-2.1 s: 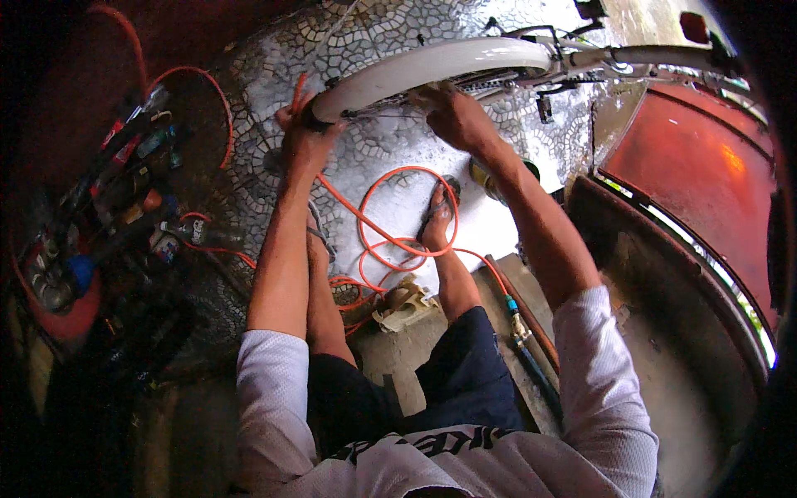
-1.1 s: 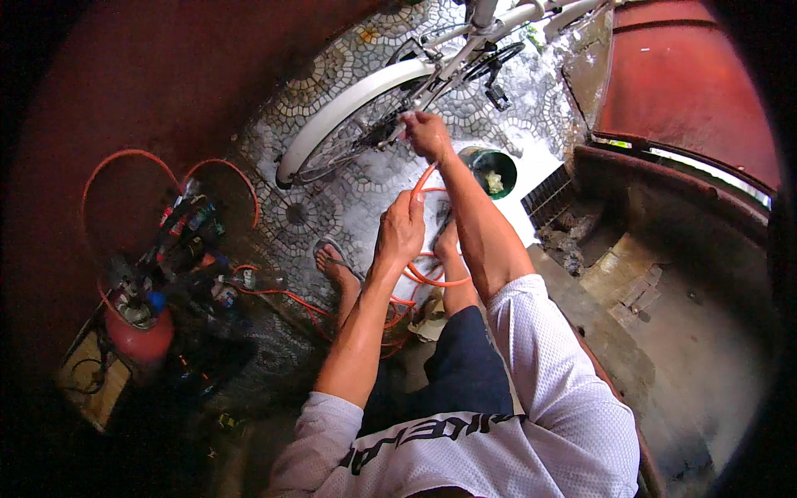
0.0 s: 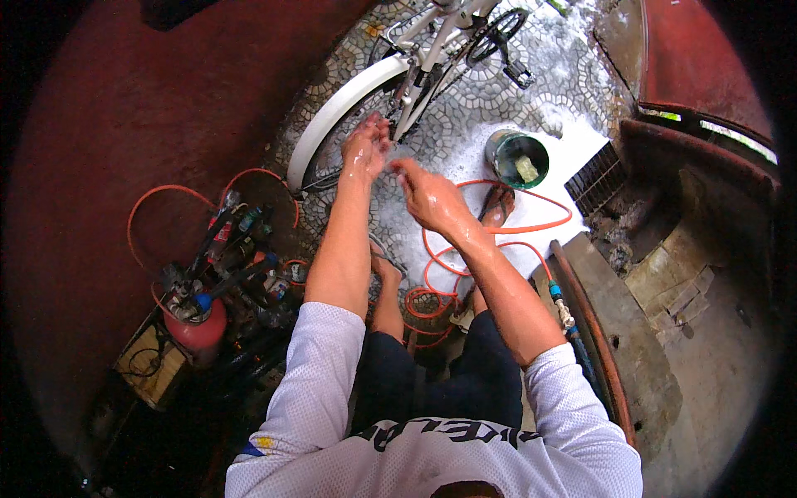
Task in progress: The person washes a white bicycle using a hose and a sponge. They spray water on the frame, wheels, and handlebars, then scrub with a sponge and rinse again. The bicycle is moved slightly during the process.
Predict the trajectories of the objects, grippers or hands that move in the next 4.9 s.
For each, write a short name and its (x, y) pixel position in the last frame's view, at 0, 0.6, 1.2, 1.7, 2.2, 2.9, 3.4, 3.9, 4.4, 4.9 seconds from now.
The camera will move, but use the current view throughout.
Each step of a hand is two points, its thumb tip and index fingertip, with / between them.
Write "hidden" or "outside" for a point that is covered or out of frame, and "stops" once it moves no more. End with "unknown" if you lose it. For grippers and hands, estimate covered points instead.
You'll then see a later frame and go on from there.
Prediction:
white folding bicycle: (442, 37) (442, 37) (442, 37) (390, 73) (391, 88) (381, 91) (379, 90) (399, 86) (414, 82) (411, 81)
orange hose: (511, 230) (485, 218) (463, 216) (461, 216) (444, 228) (436, 229) (436, 225) (481, 221) (497, 214) (497, 211)
left hand: (368, 118)/(377, 117) (345, 160)/(358, 163) (340, 177)/(334, 182) (336, 181)/(323, 186) (343, 185)/(331, 177) (343, 185)/(329, 183) (339, 190)/(331, 188) (347, 181)/(332, 178) (360, 182)/(340, 175) (355, 181)/(336, 176)
right hand: (401, 178)/(401, 168) (377, 203)/(368, 192) (359, 214)/(353, 206) (362, 203)/(355, 193) (354, 225)/(355, 215) (348, 228)/(347, 218) (345, 222)/(341, 212) (399, 168)/(399, 162) (410, 165)/(412, 160) (409, 161)/(409, 156)

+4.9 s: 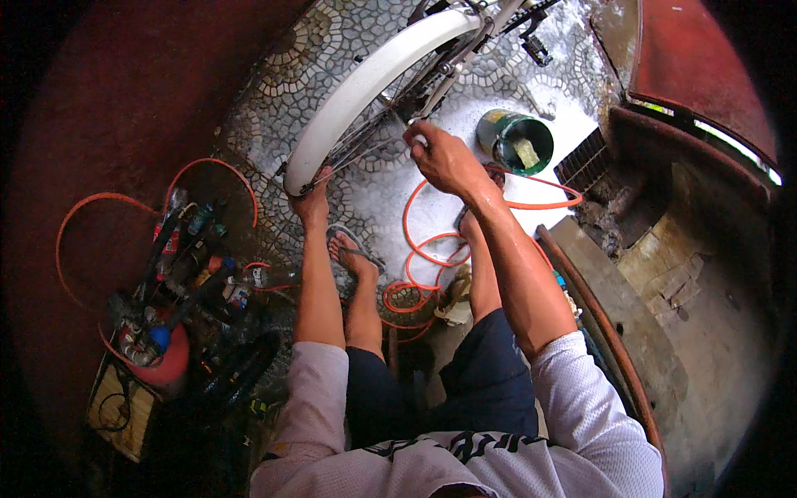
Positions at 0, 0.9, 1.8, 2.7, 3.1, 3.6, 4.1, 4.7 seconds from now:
orange hose: (526, 207) (524, 208) (552, 220) (472, 232) (470, 233) (478, 234) (485, 233) (538, 224)
left hand: (329, 170)/(302, 164) (330, 177)/(304, 168) (333, 173)/(320, 170) (329, 178)/(313, 177) (341, 175)/(330, 169) (339, 177)/(329, 171) (342, 178)/(325, 178) (373, 195)/(378, 200)
right hand: (415, 144)/(411, 138) (415, 144)/(413, 139) (465, 96)/(462, 85) (355, 236)/(348, 220) (354, 232)/(348, 216) (355, 232)/(350, 215) (363, 228)/(356, 210) (462, 147)/(460, 138)

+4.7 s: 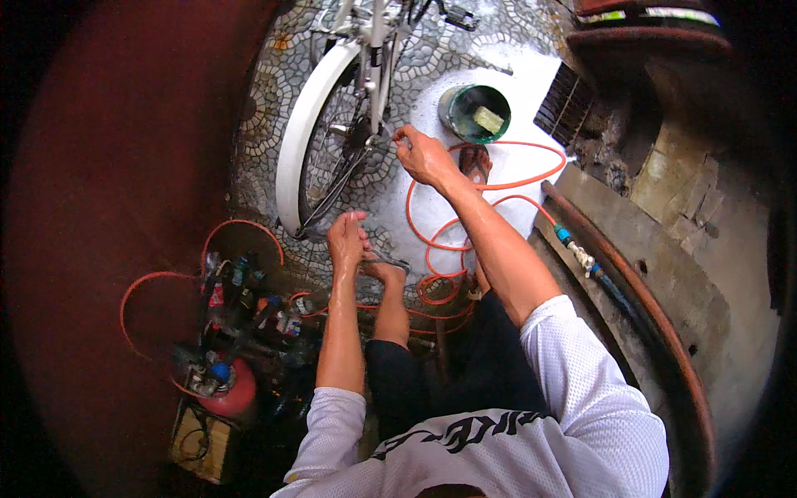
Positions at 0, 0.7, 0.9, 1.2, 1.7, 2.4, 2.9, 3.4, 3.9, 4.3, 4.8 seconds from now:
white folding bicycle: (374, 44) (374, 44) outside outside outside outside outside outside stops
orange hose: (504, 186) (529, 192) (537, 185) (576, 139) (574, 99) (573, 30) (556, 64) outside outside outside outside
left hand: (350, 213)/(358, 215) (343, 63)/(270, 42) (348, 63)/(277, 52) (336, 76)/(263, 63) (346, 77)/(274, 64) (365, 82)/(293, 72) outside outside (294, 8)/(294, 16) (150, 95)/(163, 74) (190, 0)/outside
right hand: (400, 146)/(400, 137) (446, 157)/(436, 149) (460, 144)/(451, 137) (505, 71)/(492, 62) (487, 24)/(474, 20) outside outside outside unknown

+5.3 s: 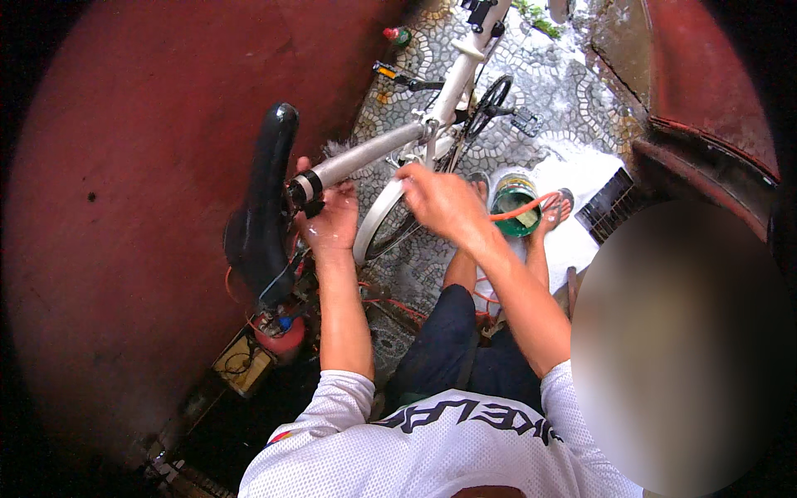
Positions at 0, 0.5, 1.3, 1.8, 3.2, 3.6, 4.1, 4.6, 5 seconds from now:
white folding bicycle: (446, 106) (446, 106) (446, 106) (446, 106) (446, 106) (446, 106) (459, 80) (461, 78) (464, 74)
orange hose: (513, 214) (533, 200) (550, 195) (547, 211) (561, 209) (556, 205) (554, 191) (551, 191) (570, 199)
left hand: (299, 186)/(307, 162) (422, 139)/(406, 116) (432, 144)/(422, 136) (456, 173)/(455, 175) (432, 103)/(423, 107) (433, 102)/(427, 101) (462, 87)/(445, 67) (464, 81)/(444, 73) (465, 79)/(445, 64)
right hand: (409, 187)/(406, 177) (443, 160)/(443, 152) (457, 146)/(457, 139) (468, 162)/(465, 155) (485, 169)/(477, 160) (470, 162)/(463, 151) (481, 126)/(477, 118) (485, 131)/(482, 125) (516, 148)/(515, 142)

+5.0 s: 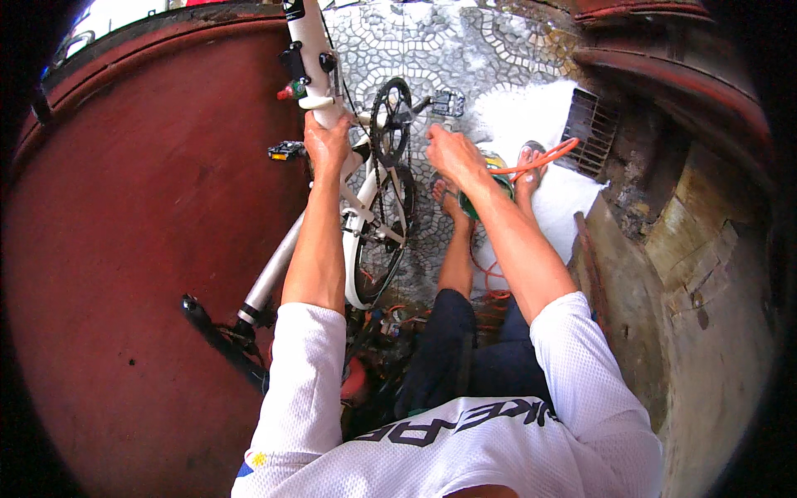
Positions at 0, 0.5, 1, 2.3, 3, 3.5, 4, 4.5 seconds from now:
white folding bicycle: (331, 124) (328, 135) (328, 135) (328, 135) (328, 135) (328, 135) (318, 98) (318, 74)
orange hose: (521, 168) (553, 168) (484, 160) (433, 162) (444, 161) (467, 316) (469, 308) (434, 90)
left hand: (348, 115)/(325, 111) (304, 110)/(307, 117) (284, 156)/(285, 156) (288, 152)/(299, 142) (288, 154)/(293, 155) (333, 52)/(294, 68) (331, 61)/(282, 69) (343, 55)/(299, 63)
right hand: (436, 148)/(436, 141) (473, 144)/(473, 136) (379, 170)/(371, 163) (323, 172)/(321, 164) (321, 182)/(323, 173) (363, 95)/(358, 85) (324, 88)/(323, 81) outside

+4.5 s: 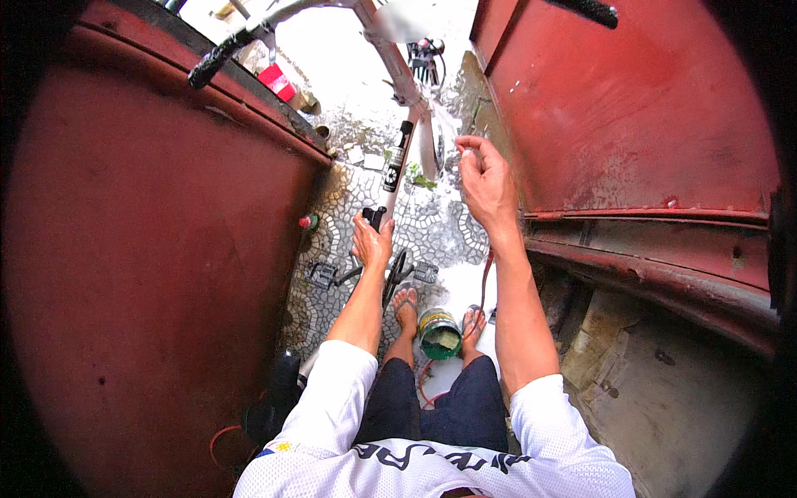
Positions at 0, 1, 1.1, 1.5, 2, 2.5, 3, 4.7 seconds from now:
white folding bicycle: (380, 230) (492, 251) (523, 249) (564, 232) (574, 235) (513, 200) (542, 226) (458, 166)
orange hose: (486, 274) (620, 256) (629, 255) (610, 246) (545, 305) (588, 326) (608, 342) (560, 242)
left hand: (393, 223)/(360, 213) (570, 11)/outside (581, 6)/outside outside (562, 128)/(548, 128) (481, 176)/(407, 132) (439, 114)/(483, 115) (374, 36)/(386, 29)
right hand: (466, 157)/(461, 149) (612, 60)/(593, 48) (619, 58)/(600, 47) (581, 89)/(563, 80) (517, 171)/(509, 165) (565, 179)/(553, 162) (558, 175)/(537, 160) outside/(452, 2)

